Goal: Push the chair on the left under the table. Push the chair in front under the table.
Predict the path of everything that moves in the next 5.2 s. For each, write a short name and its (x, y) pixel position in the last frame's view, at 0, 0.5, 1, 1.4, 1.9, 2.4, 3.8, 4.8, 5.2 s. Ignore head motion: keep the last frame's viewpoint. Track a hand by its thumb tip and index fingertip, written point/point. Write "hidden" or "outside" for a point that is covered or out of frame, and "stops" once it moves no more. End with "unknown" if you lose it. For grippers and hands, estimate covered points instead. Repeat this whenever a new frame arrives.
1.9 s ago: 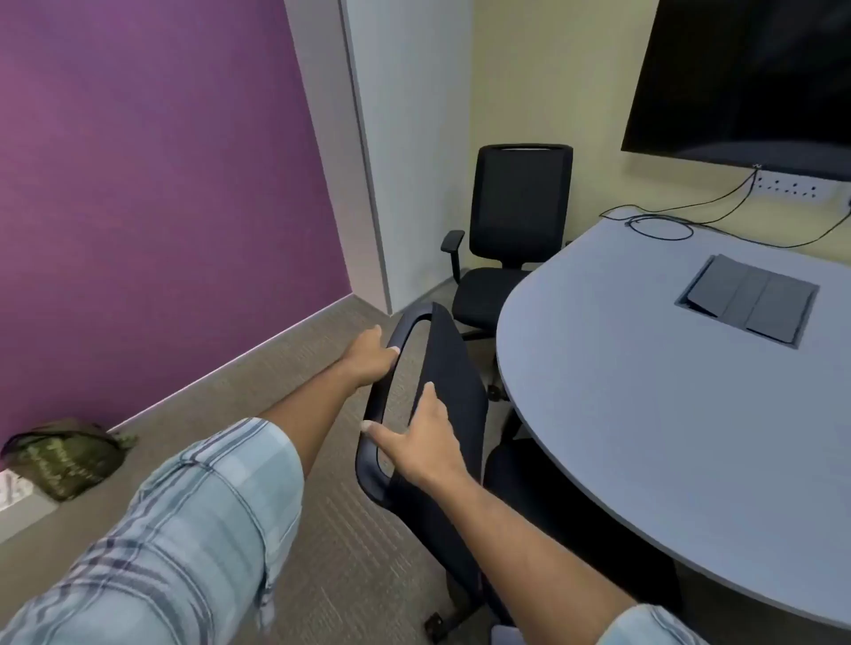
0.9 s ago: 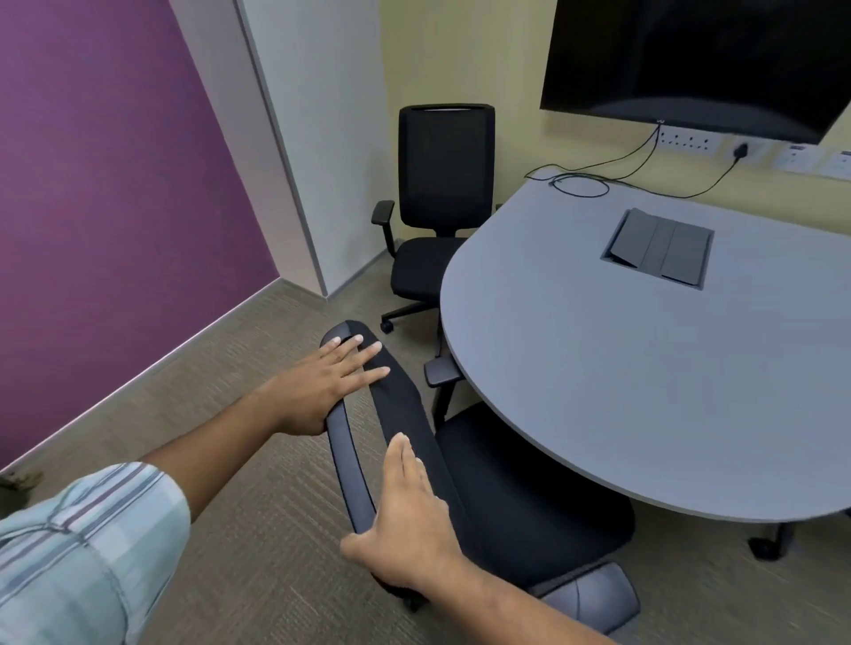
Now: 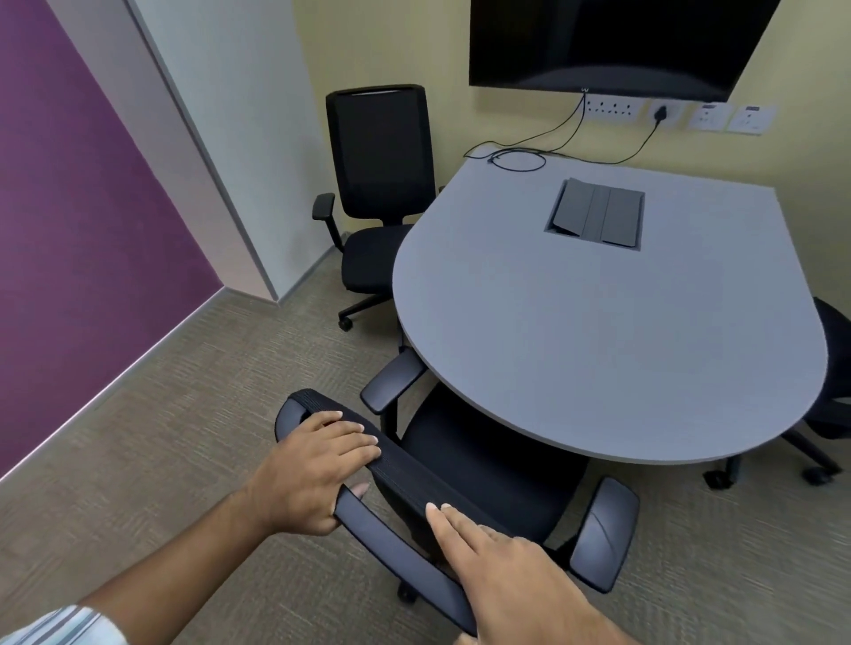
black office chair: (439, 485) (459, 500) (505, 540) (575, 589) (624, 592) (656, 565) (548, 589) (495, 457) (495, 457)
left hand: (362, 489)/(372, 454) (403, 531)/(400, 497) (439, 606)/(434, 554) outside/(488, 597) outside/(543, 599) (589, 621)/(581, 565) outside/(522, 545) (405, 509)/(408, 434) (316, 343)/(323, 316)
right hand: (440, 622)/(419, 494) outside/(482, 511) outside/(535, 565) outside/(602, 623) outside/(667, 625) outside/(734, 617) outside/(613, 613) (522, 474)/(546, 422) (411, 334)/(441, 308)

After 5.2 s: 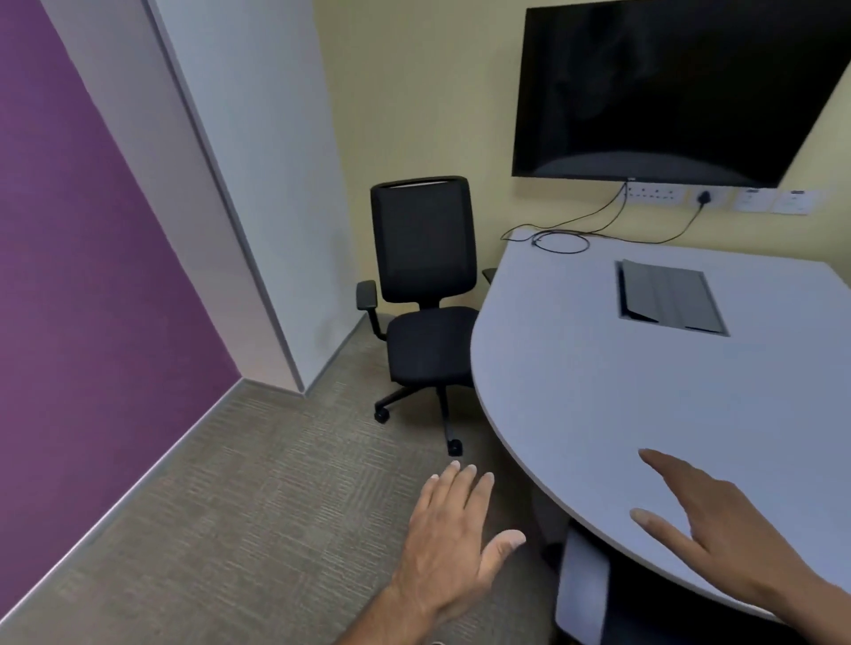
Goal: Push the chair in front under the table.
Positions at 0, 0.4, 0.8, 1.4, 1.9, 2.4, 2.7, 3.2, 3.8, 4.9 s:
black office chair: (428, 295) (428, 295) (428, 295) (428, 295) (428, 295) (425, 289) (427, 294) (427, 294) (413, 297) (406, 309)
left hand: (521, 532)/(488, 472) (443, 356)/(427, 337) (406, 293)/(397, 281) (378, 242)/(380, 241) (390, 206)/(386, 199) (389, 185)/(386, 174) (390, 191)/(385, 180) (384, 199)/(378, 190) (360, 190)/(348, 204) (319, 238)/(345, 202)
right hand: (645, 511)/(648, 458) (491, 357)/(512, 337) (431, 293)/(457, 280) (392, 250)/(420, 252) (404, 224)/(427, 219) (398, 225)/(421, 219) (387, 217)/(411, 212) (386, 208)/(409, 202) (342, 203)/(373, 205) (331, 239)/(364, 231)

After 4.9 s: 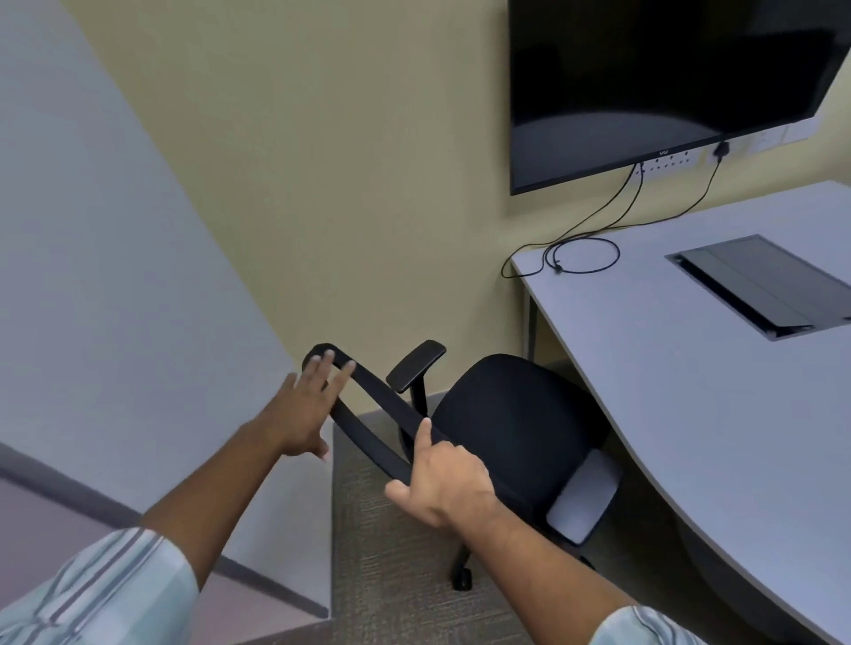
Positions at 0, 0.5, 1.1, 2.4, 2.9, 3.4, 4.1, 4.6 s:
black office chair: (459, 439) (462, 438) (495, 428) (530, 379) (530, 365) (525, 358) (530, 369) (544, 358)
left hand: (332, 456)/(347, 361) (385, 447)/(404, 411) (422, 391)/(438, 374) (459, 336)/(501, 316) (468, 315)/(512, 299) (468, 304)/(512, 289) (472, 305)/(493, 269) (686, 364)/(675, 304)
right hand: (394, 476)/(432, 412) (423, 476)/(466, 428) (437, 432)/(486, 403) (478, 360)/(524, 355) (489, 342)/(534, 341) (486, 332)/(529, 334) (504, 326)/(553, 325) (755, 404)/outside

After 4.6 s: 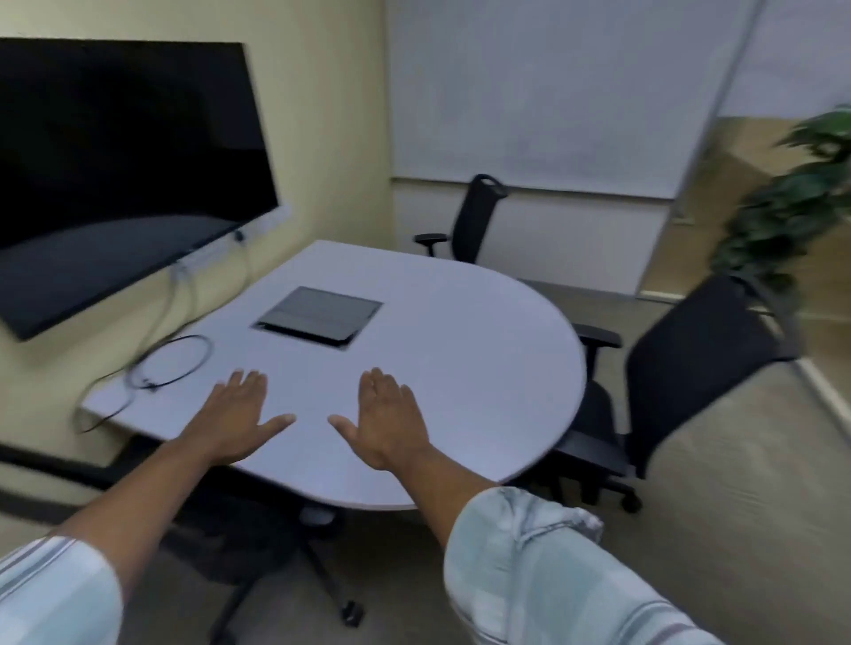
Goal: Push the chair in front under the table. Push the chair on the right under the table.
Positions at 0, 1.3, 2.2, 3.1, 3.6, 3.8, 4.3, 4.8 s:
black office chair: (469, 229) (469, 229) (469, 229) (469, 229) (469, 229) (469, 229) (484, 243) (464, 241)
left hand: (289, 412)/(258, 371) (721, 279)/(684, 272) (731, 233)/(687, 234) (631, 208)/(601, 213) (586, 196)/(563, 201) (571, 190)/(550, 190) (534, 185)/(506, 184) (520, 188)/(501, 193)
right hand: (334, 412)/(371, 369) (766, 282)/(788, 256) (747, 230)/(747, 212) (637, 201)/(630, 187) (591, 188)/(581, 175) (574, 179)/(564, 168) (530, 176)/(515, 171) (501, 179)/(491, 183)

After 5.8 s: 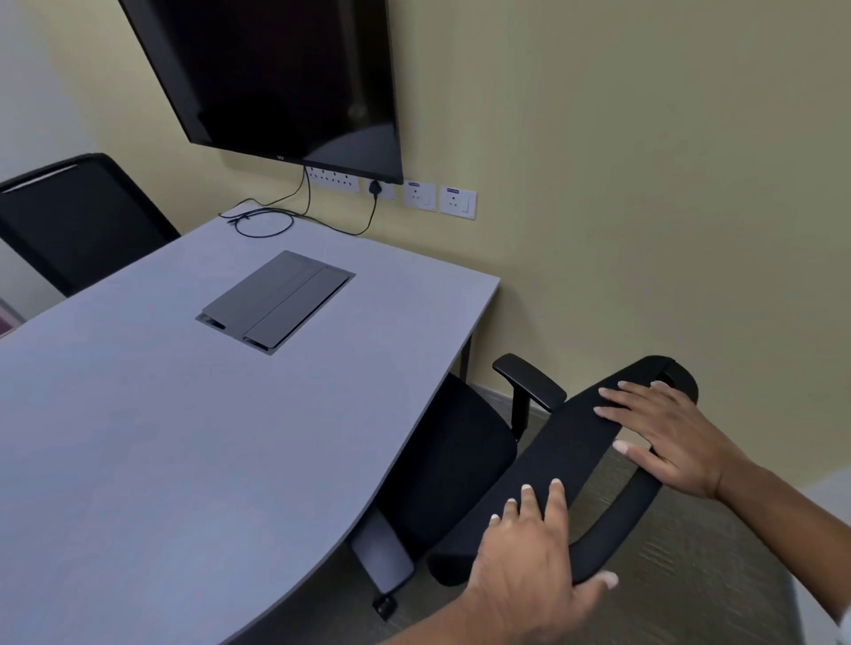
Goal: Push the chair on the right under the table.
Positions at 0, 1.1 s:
black office chair: (512, 479) (473, 389)
left hand: (618, 574)/(560, 476) (529, 399)/(469, 366)
right hand: (615, 437)/(602, 411) (518, 322)/(502, 312)

